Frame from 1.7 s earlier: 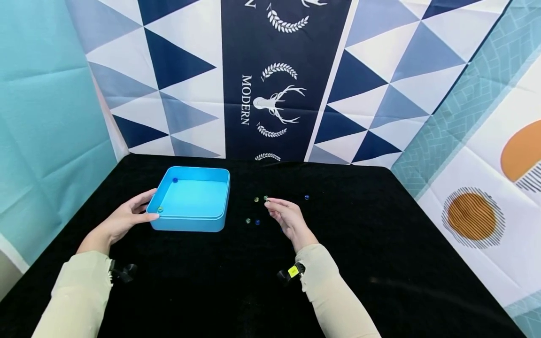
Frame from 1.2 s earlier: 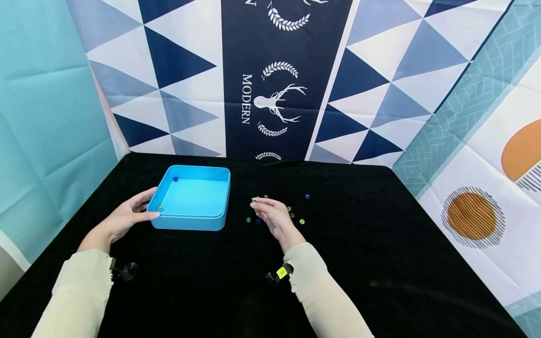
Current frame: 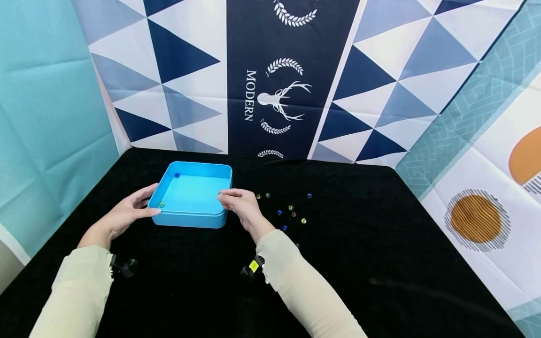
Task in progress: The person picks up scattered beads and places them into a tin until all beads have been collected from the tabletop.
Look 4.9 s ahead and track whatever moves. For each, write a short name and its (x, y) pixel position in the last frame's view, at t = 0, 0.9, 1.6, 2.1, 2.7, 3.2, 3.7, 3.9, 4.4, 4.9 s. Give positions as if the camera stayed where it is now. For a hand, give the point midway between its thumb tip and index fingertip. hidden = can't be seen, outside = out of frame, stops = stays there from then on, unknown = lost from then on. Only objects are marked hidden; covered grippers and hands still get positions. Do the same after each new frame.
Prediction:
green glass bead: (219, 193) (178, 180) stops
right hand: (226, 194) (218, 194) (232, 201) (242, 206) (265, 208) (280, 210) (294, 212) (300, 211) (312, 207) (317, 202)

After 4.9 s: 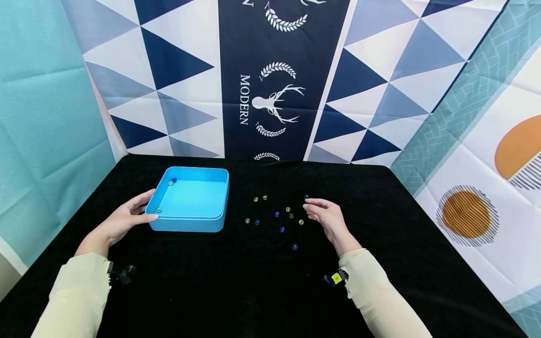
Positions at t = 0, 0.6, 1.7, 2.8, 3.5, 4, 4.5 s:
blue glass bead: (306, 196) (306, 196) (306, 196) (305, 194) (299, 200) (287, 205) (272, 206)
right hand: (313, 202) (317, 198) (316, 194) (315, 196) (307, 202) (295, 207) (280, 208)

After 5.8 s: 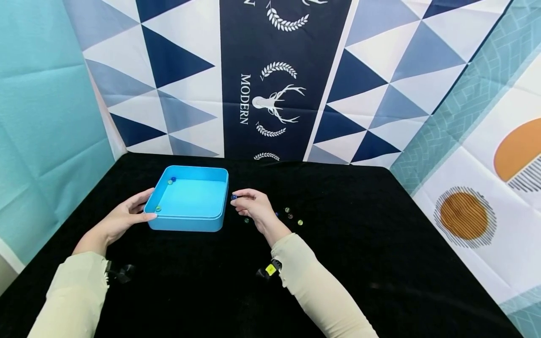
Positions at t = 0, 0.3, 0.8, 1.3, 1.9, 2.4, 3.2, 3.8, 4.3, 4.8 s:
blue glass bead: (233, 197) (224, 197) (213, 197) (205, 197) (179, 187) stops
right hand: (241, 198) (231, 199) (220, 198) (214, 195) (221, 198) (233, 207) (259, 218) (278, 221) (293, 220) (304, 216)

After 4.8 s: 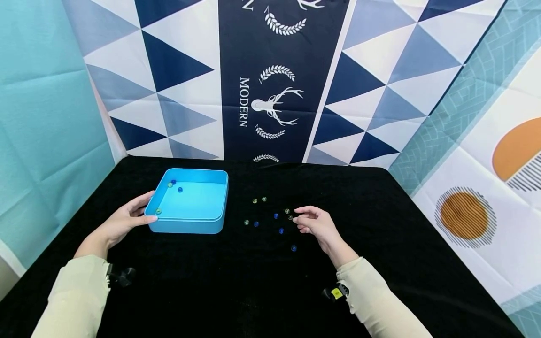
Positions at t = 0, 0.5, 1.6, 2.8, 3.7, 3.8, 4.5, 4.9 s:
yellow-green glass bead: (300, 223) (300, 223) (300, 221) (285, 203) (256, 198) (252, 197) (227, 200) (216, 199)
right hand: (303, 217) (310, 217) (308, 221) (293, 205) (265, 200) (260, 200) (234, 202) (224, 201)

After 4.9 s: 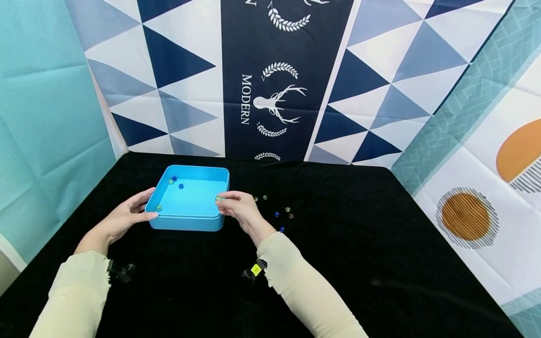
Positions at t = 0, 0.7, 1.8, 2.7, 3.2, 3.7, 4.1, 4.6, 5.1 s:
yellow-green glass bead: (218, 198) hidden (161, 207) stops
right hand: (225, 200) (223, 202) (238, 219) (265, 229) (278, 234) (293, 239) (303, 245) (304, 248) (301, 240)

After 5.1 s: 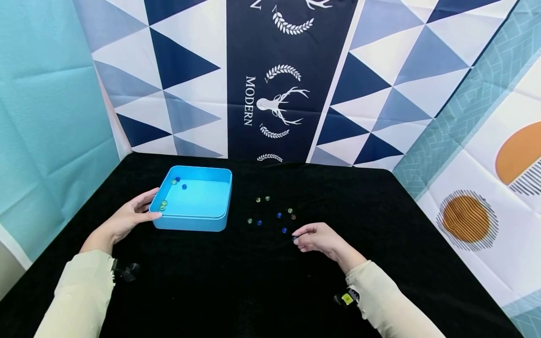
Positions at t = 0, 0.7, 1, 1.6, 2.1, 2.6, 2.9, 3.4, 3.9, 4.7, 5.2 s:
blue glass bead: (294, 238) (284, 224) (277, 220) (261, 215) (244, 209) (226, 203) (219, 200) (205, 213) (205, 213) hidden hidden
right hand: (303, 240) (290, 225) (283, 221) (267, 216) (250, 211) (230, 205) (223, 202) (221, 200) (227, 206) (241, 227) (265, 228)

